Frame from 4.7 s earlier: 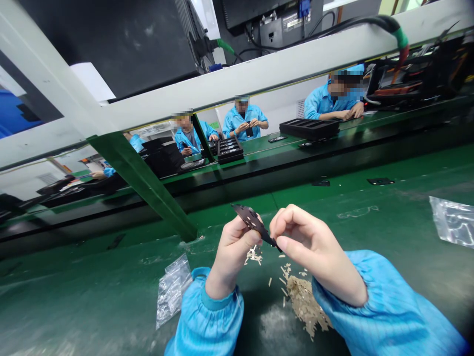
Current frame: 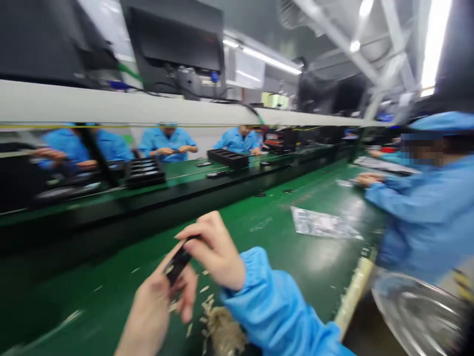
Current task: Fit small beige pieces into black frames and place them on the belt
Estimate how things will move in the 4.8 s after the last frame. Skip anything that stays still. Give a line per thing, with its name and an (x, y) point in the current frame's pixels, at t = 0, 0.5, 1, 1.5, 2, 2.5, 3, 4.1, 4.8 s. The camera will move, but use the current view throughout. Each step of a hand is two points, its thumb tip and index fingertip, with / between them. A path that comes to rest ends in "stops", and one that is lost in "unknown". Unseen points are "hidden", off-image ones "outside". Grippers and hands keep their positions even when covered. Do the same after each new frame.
black plastic frame: (180, 260) (177, 250) (183, 228) (176, 247) (193, 230) (216, 224) (216, 220) (204, 228) (204, 228)
left hand: (169, 280)/(191, 300) (153, 269)/(190, 241) (161, 244)/(166, 232) (153, 260)/(165, 250) (165, 245)/(165, 237) (171, 290)/(168, 290) (167, 281)/(170, 283) (168, 266)/(175, 259) (172, 271)/(178, 272)
right hand: (184, 244)/(176, 241) (193, 237)/(182, 234) (201, 225)/(197, 226) (195, 247)/(186, 247) (205, 229)/(203, 230) (220, 223)/(221, 220) (216, 231)/(216, 225) (187, 246)/(182, 246) (188, 261)/(185, 263)

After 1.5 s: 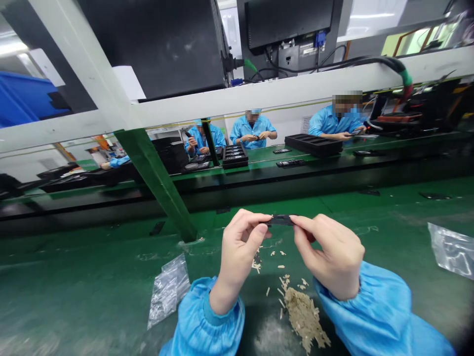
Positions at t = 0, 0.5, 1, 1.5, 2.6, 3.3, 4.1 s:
black plastic frame: (280, 220) (276, 210) (294, 212) (296, 208) (324, 209) stops
left hand: (264, 223)/(271, 219) (257, 215)/(256, 209) (254, 252)/(252, 250) (252, 243)/(254, 246) (255, 232)/(260, 229) (256, 238)/(259, 240) (270, 220)/(267, 225)
right hand: (297, 226)/(289, 222) (288, 212)/(285, 213) (299, 212)/(299, 210) (293, 218)/(293, 213) (270, 222)/(265, 221) (270, 235)/(267, 236) (273, 221)/(270, 224)

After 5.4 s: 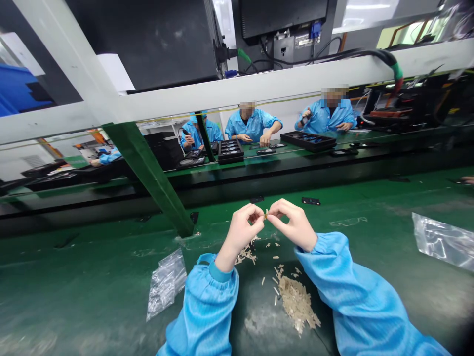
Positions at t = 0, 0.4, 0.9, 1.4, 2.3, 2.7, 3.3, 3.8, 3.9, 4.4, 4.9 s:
small beige and amber strip: (266, 214) (265, 216) (262, 215) (267, 218) (266, 204) (266, 200) (269, 200) (266, 199) (266, 198) (266, 197) (269, 194)
left hand: (260, 219)/(261, 222) (261, 221)/(262, 224) (259, 219)/(258, 220) (265, 223)/(263, 224) (269, 215)/(266, 218) (266, 218)/(266, 222) (261, 217)/(259, 221) (264, 221)/(263, 226) (262, 220)/(262, 225) (263, 221)/(262, 225) (258, 219)/(256, 221)
right hand: (270, 215)/(271, 219) (269, 217)/(270, 224) (269, 219)/(277, 229) (274, 217)/(271, 223) (272, 216)/(265, 205) (273, 215)/(267, 201) (277, 214)/(272, 202) (272, 218)/(269, 201) (272, 217)/(269, 200) (271, 219)/(268, 199) (276, 216)/(274, 196)

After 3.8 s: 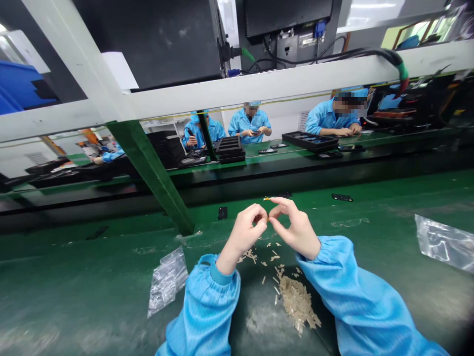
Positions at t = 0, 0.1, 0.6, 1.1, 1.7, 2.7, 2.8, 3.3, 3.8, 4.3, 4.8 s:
black plastic frame: (222, 213) (222, 213) (222, 213) (222, 213) (222, 213) (242, 205) (245, 207) (234, 192) (260, 204) (262, 210) (263, 211)
small beige and amber strip: (267, 199) (267, 198) (268, 197) (271, 194) (264, 207) (273, 193) (273, 194) (266, 197) (290, 187) (286, 193) (283, 195)
small beige and amber strip: (267, 219) (267, 219) (267, 218) (263, 216) (267, 219) hidden hidden hidden (281, 215) (279, 217) (277, 219)
left hand: (265, 220)/(264, 225) (263, 220)/(263, 225) (264, 220)/(263, 224) (259, 218)/(257, 220) (264, 222)/(262, 224) (249, 209)/(244, 206) (248, 205)/(243, 203) (238, 199)/(236, 194) (263, 209)/(265, 208) (261, 221)/(257, 234) (262, 222)/(258, 234)
right hand: (273, 217)/(270, 201) (273, 217)/(271, 200) (272, 218)/(270, 199) (277, 215)/(275, 196) (274, 222)/(266, 209) (283, 214)/(278, 195) (283, 214)/(278, 195) (274, 220)/(270, 199) (285, 212)/(295, 188) (284, 216)/(292, 196) (282, 219)/(290, 197)

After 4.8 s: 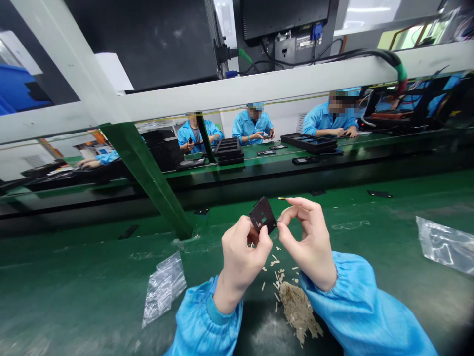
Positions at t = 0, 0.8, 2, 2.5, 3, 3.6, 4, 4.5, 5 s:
left hand: (261, 227)/(257, 240) (261, 228)/(259, 241) (260, 227)/(260, 238) (260, 227)/(257, 237) (259, 226)/(255, 236) (260, 225)/(256, 236) (258, 223)/(260, 227) (256, 221)/(262, 219) (258, 223)/(262, 223)
right hand: (281, 224)/(289, 201) (280, 223)/(287, 200) (276, 220)/(281, 201) (278, 221)/(282, 201) (280, 224)/(286, 201) (281, 226)/(288, 201) (281, 226)/(288, 201) (281, 232)/(287, 205) (281, 236)/(286, 208)

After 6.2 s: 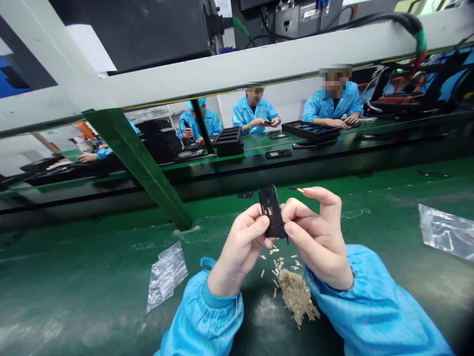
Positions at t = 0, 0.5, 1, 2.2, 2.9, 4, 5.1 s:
black plastic frame: (272, 212) (275, 214) (276, 218) (263, 210) (263, 208) (220, 203) (250, 206)
small beige and amber strip: (298, 189) (299, 196) (298, 212) (280, 201) (265, 202) hidden hidden
left hand: (274, 217)/(275, 218) (278, 219)/(282, 221) (280, 220)/(287, 223) (268, 219)/(269, 211) (269, 214)/(269, 209) (222, 210)/(221, 203) (222, 213)/(222, 209)
right hand: (292, 223)/(305, 194) (297, 222)/(309, 200) (295, 231)/(311, 219) (288, 221)/(288, 201) (285, 221)/(269, 205) (286, 208)/(282, 199) unknown

